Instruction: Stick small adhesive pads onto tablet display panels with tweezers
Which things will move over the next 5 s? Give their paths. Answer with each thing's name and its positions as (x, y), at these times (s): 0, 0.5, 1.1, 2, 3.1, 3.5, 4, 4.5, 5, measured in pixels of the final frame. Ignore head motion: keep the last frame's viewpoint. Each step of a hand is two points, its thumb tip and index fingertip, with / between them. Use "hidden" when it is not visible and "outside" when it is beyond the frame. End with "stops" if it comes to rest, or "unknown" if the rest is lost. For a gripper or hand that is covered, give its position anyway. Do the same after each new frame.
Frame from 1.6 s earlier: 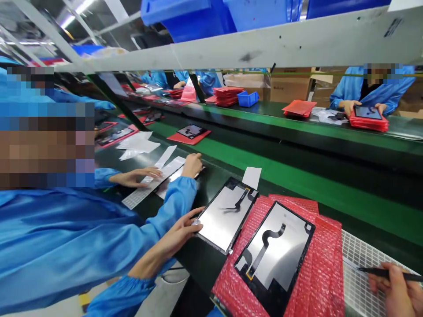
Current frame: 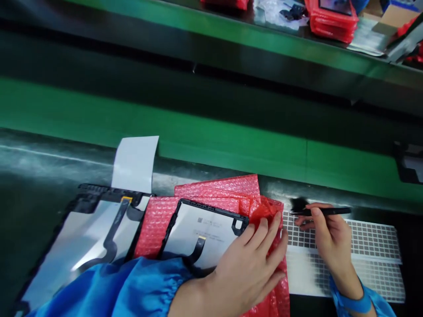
black tweezers: (322, 211) (317, 213) (341, 254) (274, 255) (307, 262) (330, 255) (320, 254) (320, 250) (321, 263)
left hand: (285, 272)/(282, 233) (287, 270)/(284, 227) outside/(253, 298) outside/(239, 270) outside/(238, 259) outside/(296, 294) outside/(284, 277) outside/(286, 279) outside
right hand: (310, 208)/(305, 206) (304, 211)/(302, 209) (335, 244)/(322, 248) (267, 250)/(261, 250) (305, 253)/(297, 250) (329, 252)/(321, 246) (307, 252)/(303, 247) (309, 247)/(305, 244) (309, 252)/(307, 252)

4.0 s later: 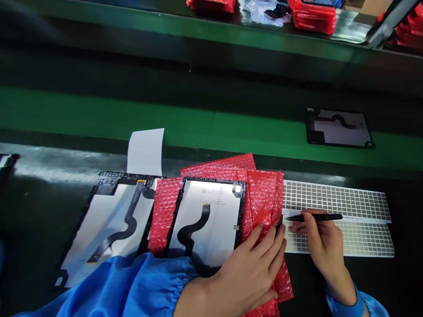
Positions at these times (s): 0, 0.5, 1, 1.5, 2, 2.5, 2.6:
black tweezers: (315, 217) (315, 215) (313, 216) (208, 201) (211, 201) (214, 201) (210, 200)
left hand: (280, 291)/(285, 242) (283, 288)/(287, 243) (259, 295)/(266, 269) (215, 258)/(228, 231) (224, 248)/(227, 236) (215, 249)/(216, 240) (219, 252)/(217, 242)
right hand: (303, 216)/(301, 215) (305, 212)/(302, 213) (301, 207)/(302, 213) (190, 195)/(205, 203) (191, 196)/(210, 204) (195, 197)/(208, 205) (190, 195)/(205, 201)

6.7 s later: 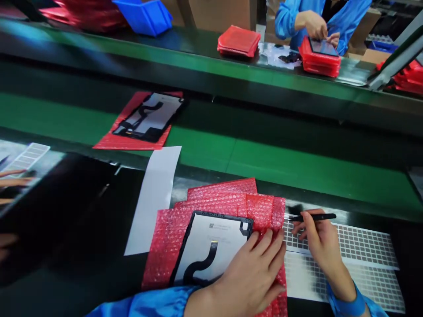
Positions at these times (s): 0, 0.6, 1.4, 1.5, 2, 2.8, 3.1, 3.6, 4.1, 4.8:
black tweezers: (313, 217) (312, 215) (311, 213) (311, 212) (311, 212) (276, 251) (274, 252) (289, 250) (318, 260) (315, 253)
left hand: (293, 287)/(285, 244) (291, 287)/(286, 243) outside/(281, 268) outside/(282, 265) (296, 310)/(285, 246) outside/(247, 279) outside/(248, 277) outside/(245, 266) outside/(288, 285) outside/(286, 281)
right hand: (304, 213)/(302, 216) (304, 210)/(303, 214) (306, 207)/(305, 210) (305, 207)/(304, 209) (309, 207)/(307, 211) (269, 248)/(265, 256) (266, 247)/(263, 254) (285, 244)/(280, 250) (307, 253)/(302, 257) (305, 249)/(302, 253)

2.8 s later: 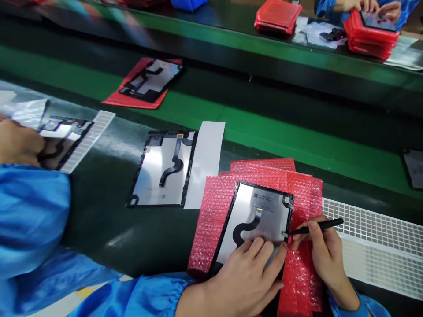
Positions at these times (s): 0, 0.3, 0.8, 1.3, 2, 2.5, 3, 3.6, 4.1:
black tweezers: (317, 226) (314, 227) (333, 226) (356, 242) (352, 236) (353, 234) (277, 202) (263, 204) (263, 205)
left hand: (283, 283)/(286, 245) (283, 284)/(286, 245) (281, 282)/(282, 236) (314, 301)/(321, 259) (314, 297)/(318, 256) (315, 295)/(320, 254) (257, 266)/(261, 240) (128, 221)/(149, 239) (230, 249)/(238, 256)
right hand: (310, 223)/(303, 229) (307, 221)/(301, 227) (330, 220)/(322, 225) (345, 234)/(338, 237) (342, 230)/(336, 235) (347, 226)/(342, 234) (267, 194)/(267, 203) (250, 201)/(253, 207) (248, 201)/(253, 208)

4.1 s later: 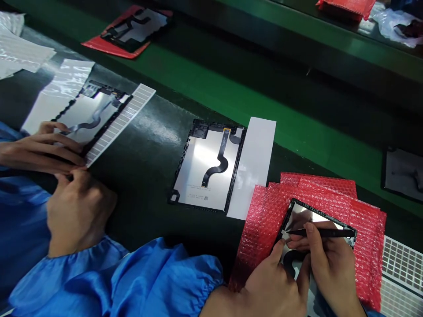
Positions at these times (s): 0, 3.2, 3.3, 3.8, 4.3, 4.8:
black tweezers: (321, 232) hidden outside outside (409, 244) (422, 250)
tablet display panel with ribbon cable: (405, 174) (362, 139) (373, 143) (310, 267) (317, 255) (317, 255)
left hand: (267, 265)/(270, 271) (355, 112)/(342, 108) (366, 105)/(350, 102) (342, 219)/(338, 210) (372, 307)/(366, 268) (374, 309)/(367, 269)

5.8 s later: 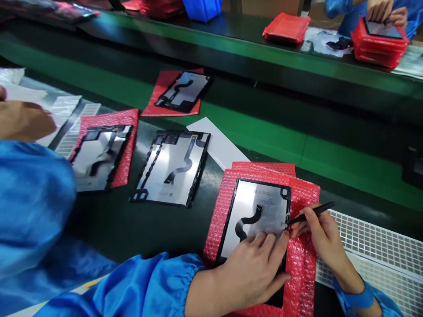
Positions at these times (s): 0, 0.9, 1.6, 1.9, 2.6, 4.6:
black tweezers: (311, 214) (357, 251) (345, 254) (344, 251) (270, 197) hidden
red bubble wrap bag: (254, 238) (254, 238) (254, 238) (254, 238) (254, 238) (260, 224)
left hand: (286, 276)/(286, 234) (302, 287)/(303, 253) (308, 308)/(305, 269) (308, 304)/(305, 268) (267, 288)/(264, 233) (237, 204)/(234, 181)
right hand: (305, 207)/(301, 214) (347, 243)/(339, 244) (332, 249)/(326, 250) (333, 246)/(327, 250) (260, 191)/(264, 199) unknown

